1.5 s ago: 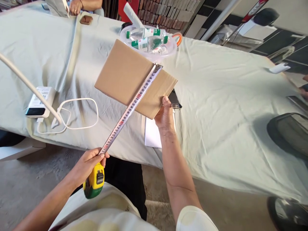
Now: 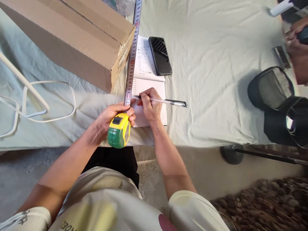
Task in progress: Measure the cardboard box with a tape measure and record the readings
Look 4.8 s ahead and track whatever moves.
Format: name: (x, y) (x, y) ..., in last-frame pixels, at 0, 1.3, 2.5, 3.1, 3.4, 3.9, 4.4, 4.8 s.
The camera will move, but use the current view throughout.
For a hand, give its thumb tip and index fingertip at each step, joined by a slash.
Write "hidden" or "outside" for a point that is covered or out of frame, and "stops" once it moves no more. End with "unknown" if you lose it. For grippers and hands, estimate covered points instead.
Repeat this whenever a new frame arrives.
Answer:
yellow and green tape measure: (119, 130) (119, 131) (119, 131) (119, 131) (119, 131) (119, 132) (119, 132) (109, 154)
clear pen with black cap: (161, 101) (160, 101) (161, 101) (160, 101) (163, 102) (162, 101) (171, 102) (169, 110)
left hand: (131, 107)/(137, 102) (131, 108)/(133, 105) (131, 107)/(137, 103) (131, 108)/(137, 103) (131, 108)/(137, 102) (131, 108)/(137, 103) (131, 110)/(137, 104) (124, 126)/(129, 125)
right hand: (142, 92)/(142, 98) (143, 94)/(143, 99) (144, 95)/(143, 100) (145, 94)/(144, 100) (147, 94)/(145, 99) (146, 94)/(145, 99) (158, 88)/(152, 96) (159, 89)/(154, 92)

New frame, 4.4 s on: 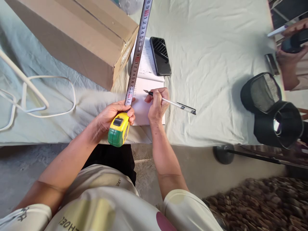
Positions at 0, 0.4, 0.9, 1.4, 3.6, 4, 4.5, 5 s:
brown cardboard box: (82, 37) (82, 37) (85, 41) (82, 42) (105, 59) (102, 46) (101, 22) (81, 35)
yellow and green tape measure: (118, 130) (109, 151) (79, 174) (65, 190) hidden (77, 185) (80, 180) (95, 167)
clear pen with black cap: (170, 102) (169, 109) (129, 85) (128, 80) (154, 83) (154, 79) (158, 78) (163, 84)
left hand: (132, 108)/(137, 103) (124, 124)/(129, 122) (92, 143)/(95, 142) (83, 151)/(86, 152) unknown
right hand: (158, 87)/(152, 95) (160, 88)/(154, 91) (109, 94)/(125, 62) (109, 89)/(127, 71) (144, 76)/(144, 73) (141, 68)/(143, 75) (144, 61)/(142, 70) (154, 66)/(149, 62)

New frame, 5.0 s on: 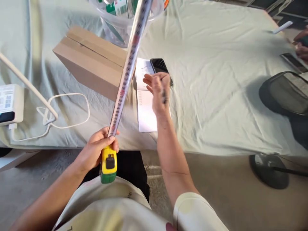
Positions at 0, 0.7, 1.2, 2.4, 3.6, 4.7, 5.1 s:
yellow and green tape measure: (109, 164) (121, 126) stops
clear pen with black cap: (164, 94) (172, 108) (169, 108) (166, 108) (168, 108) (169, 109) (171, 109)
left hand: (118, 137)/(117, 134) (136, 112)/(143, 108) (136, 113)/(139, 110) (135, 113)/(139, 109) (135, 113)/(139, 109) (136, 114)/(140, 109) (135, 114)/(143, 108)
right hand: (153, 81)/(150, 78) (152, 100)/(152, 104) (147, 102)/(149, 107) (146, 103)/(148, 108) (149, 104)/(150, 108) stops

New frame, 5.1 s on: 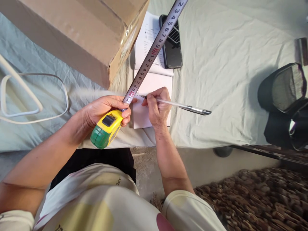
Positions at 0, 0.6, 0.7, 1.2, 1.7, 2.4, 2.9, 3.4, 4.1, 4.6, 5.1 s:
brown cardboard box: (82, 33) (82, 33) (82, 33) (82, 33) (82, 33) (82, 33) (49, 10) (65, 15) (112, 84) (114, 90) (110, 76)
yellow and green tape measure: (106, 129) (107, 129) (107, 129) (106, 129) (112, 148) (75, 192) (58, 210) (48, 213) outside outside outside
clear pen with black cap: (175, 105) (173, 104) (173, 104) (181, 105) (182, 121) (148, 92) (127, 78) (140, 76) (200, 94) (196, 99) (188, 87)
left hand: (128, 109)/(139, 102) (128, 109)/(139, 102) (128, 109)/(139, 102) (127, 110)/(139, 103) (137, 129)/(137, 129) (90, 157)/(95, 161) (75, 169)/(81, 170) (65, 173)/(72, 176) (24, 172)/(33, 171) unknown
right hand: (149, 94)/(150, 100) (148, 93)/(149, 100) (148, 93)/(149, 100) (162, 88)/(157, 95) (175, 99)/(158, 97) (120, 94)/(148, 66) (102, 83)/(129, 60) (114, 89)/(140, 64) (180, 82)/(168, 60) (173, 89)/(161, 65) (166, 76)/(160, 61)

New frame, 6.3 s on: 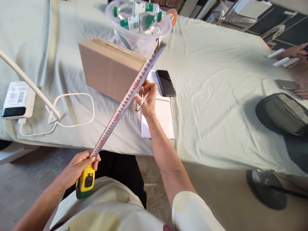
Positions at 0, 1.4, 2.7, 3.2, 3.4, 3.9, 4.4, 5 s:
brown cardboard box: (113, 71) (116, 78) stops
yellow and green tape measure: (86, 182) (129, 141) stops
clear pen with black cap: (144, 99) (170, 121) stops
left hand: (99, 155)/(100, 160) (141, 124)/(144, 121) (141, 124)/(146, 120) (141, 125)/(143, 121) (141, 124)/(146, 120) (141, 125)/(145, 120) (141, 125)/(144, 121) (141, 125)/(148, 120)
right hand: (132, 96)/(139, 89) (152, 114)/(152, 117) stops

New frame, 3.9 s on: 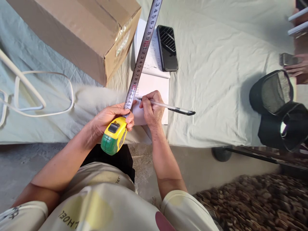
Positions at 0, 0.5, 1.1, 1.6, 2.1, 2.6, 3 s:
yellow and green tape measure: (115, 135) (114, 136) (114, 136) (115, 135) (114, 138) (95, 176) (64, 186)
clear pen with black cap: (166, 106) (167, 105) (167, 106) (167, 106) (176, 109) (181, 116) (137, 86)
left hand: (130, 112)/(135, 107) (130, 112)/(134, 108) (130, 113)/(139, 106) (130, 113)/(137, 107) (131, 115)/(137, 113) (121, 153)/(122, 156) (85, 152)/(86, 154)
right hand: (145, 97)/(145, 102) (145, 97)/(145, 102) (147, 96)/(146, 101) (146, 97)/(146, 103) (163, 91)/(159, 94) (174, 94)/(168, 94) (117, 86)/(137, 61)

